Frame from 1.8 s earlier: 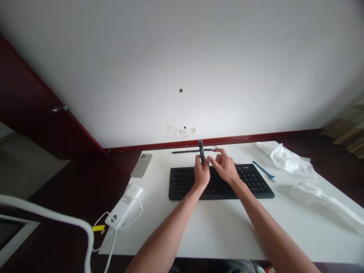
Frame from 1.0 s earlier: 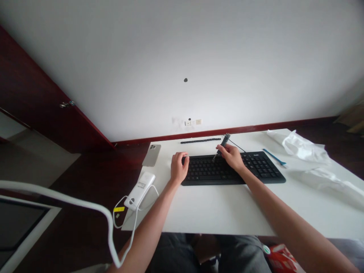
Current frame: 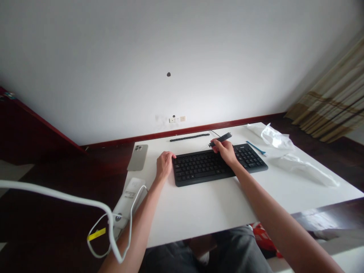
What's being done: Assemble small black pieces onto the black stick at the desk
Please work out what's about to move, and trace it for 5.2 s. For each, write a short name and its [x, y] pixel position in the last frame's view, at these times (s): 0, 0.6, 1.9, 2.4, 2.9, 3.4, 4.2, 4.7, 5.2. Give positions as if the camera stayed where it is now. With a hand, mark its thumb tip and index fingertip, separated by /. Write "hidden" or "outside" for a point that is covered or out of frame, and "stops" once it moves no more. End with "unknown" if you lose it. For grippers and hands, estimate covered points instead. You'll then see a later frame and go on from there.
black multi-tool with metal tip: [221, 140] [193, 149] [190, 152] [189, 152] [186, 148] [185, 147] stops
right hand: [214, 140]/[212, 142] [186, 152]/[185, 154] [183, 157]/[185, 164] [182, 160]/[179, 159] [179, 157]/[182, 162] [179, 155]/[182, 160] [177, 157]/[182, 161] [176, 155]/[180, 160] [178, 154]/[181, 158]

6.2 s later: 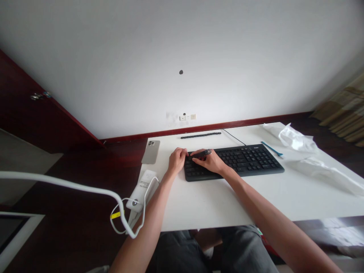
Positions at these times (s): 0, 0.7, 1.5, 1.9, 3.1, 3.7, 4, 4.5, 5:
black multi-tool with metal tip: [201, 155] [200, 155] [200, 156] [201, 152] [199, 157] [200, 155] [201, 150] [199, 149] [200, 146]

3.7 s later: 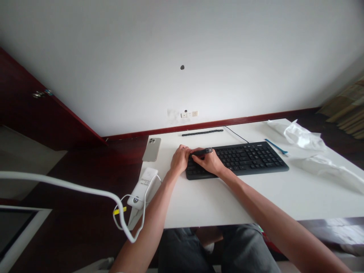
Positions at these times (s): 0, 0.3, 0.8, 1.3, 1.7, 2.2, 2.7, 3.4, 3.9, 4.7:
black multi-tool with metal tip: [201, 152] [202, 148] [200, 147] [201, 144] [201, 144] [208, 140] [207, 140] [206, 140] [206, 141] [202, 149]
left hand: [189, 150]/[191, 155] [187, 148]/[189, 154] [186, 147]/[188, 154] [186, 147]/[188, 154] [187, 148]/[187, 155] [187, 156]/[190, 155] [188, 155]/[190, 156] [189, 155]/[191, 156] [189, 154]/[190, 156] [185, 157]/[187, 155]
right hand: [194, 156]/[190, 153] [194, 153]/[191, 152] [192, 152]/[192, 154] [192, 150]/[195, 156] [193, 150]/[196, 156] [200, 147]/[201, 152] [199, 147]/[202, 152] [199, 147]/[203, 153] [199, 147]/[203, 153] [194, 153]/[192, 153]

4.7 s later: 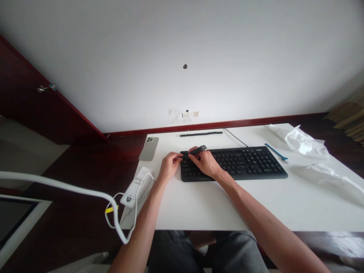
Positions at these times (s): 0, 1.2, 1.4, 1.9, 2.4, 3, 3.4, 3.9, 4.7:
black multi-tool with metal tip: [198, 151] [192, 142] [192, 144] [203, 141] [207, 137] stops
small black keycap: hidden [183, 154] [183, 153] [179, 154] [178, 143] [182, 140] [182, 138] stops
left hand: [181, 159]/[183, 156] [182, 159]/[185, 155] [182, 159]/[185, 156] [179, 155]/[181, 152] [178, 144]/[180, 141] [181, 141]/[183, 138] stops
right hand: [190, 155]/[189, 154] [185, 151]/[191, 155] [185, 151]/[189, 155] [195, 147]/[195, 148] [198, 144]/[198, 145] stops

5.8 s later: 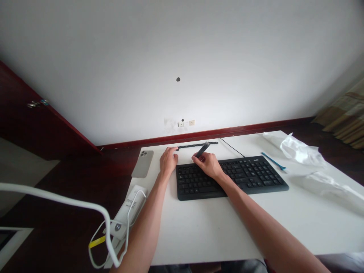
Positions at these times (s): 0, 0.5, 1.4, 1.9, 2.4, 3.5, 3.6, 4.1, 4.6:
black multi-tool with metal tip: [202, 150] [201, 150] [196, 160] [196, 161] [197, 160] [196, 157] [196, 157] [195, 157] [193, 159]
left hand: [174, 155]/[178, 148] [174, 151]/[177, 148] [179, 165]/[185, 171] [180, 164]/[184, 172] [178, 164]/[183, 170] stops
right hand: [193, 157]/[194, 159] [193, 158]/[193, 159] [188, 163]/[187, 162] [188, 164]/[188, 167] [189, 163]/[188, 168] [188, 161]/[188, 168] [187, 161]/[188, 169] [188, 162]/[187, 169] [185, 164]/[185, 169]

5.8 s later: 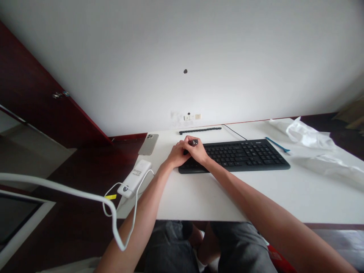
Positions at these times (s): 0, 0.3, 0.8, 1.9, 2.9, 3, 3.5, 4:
black multi-tool with metal tip: [191, 145] [194, 143] [198, 140] [200, 139] [196, 138] [195, 135] [190, 134] [194, 133]
left hand: [191, 152]/[193, 146] [193, 151]/[192, 150] [184, 151]/[186, 150] [185, 152]/[188, 150] [184, 147]/[185, 149] stops
right hand: [181, 141]/[188, 147] [186, 135]/[191, 146] [188, 131]/[192, 144] [191, 130]/[196, 139] [191, 132]/[194, 137] [190, 134]/[193, 135] [188, 137]/[191, 134] [190, 135]/[194, 136]

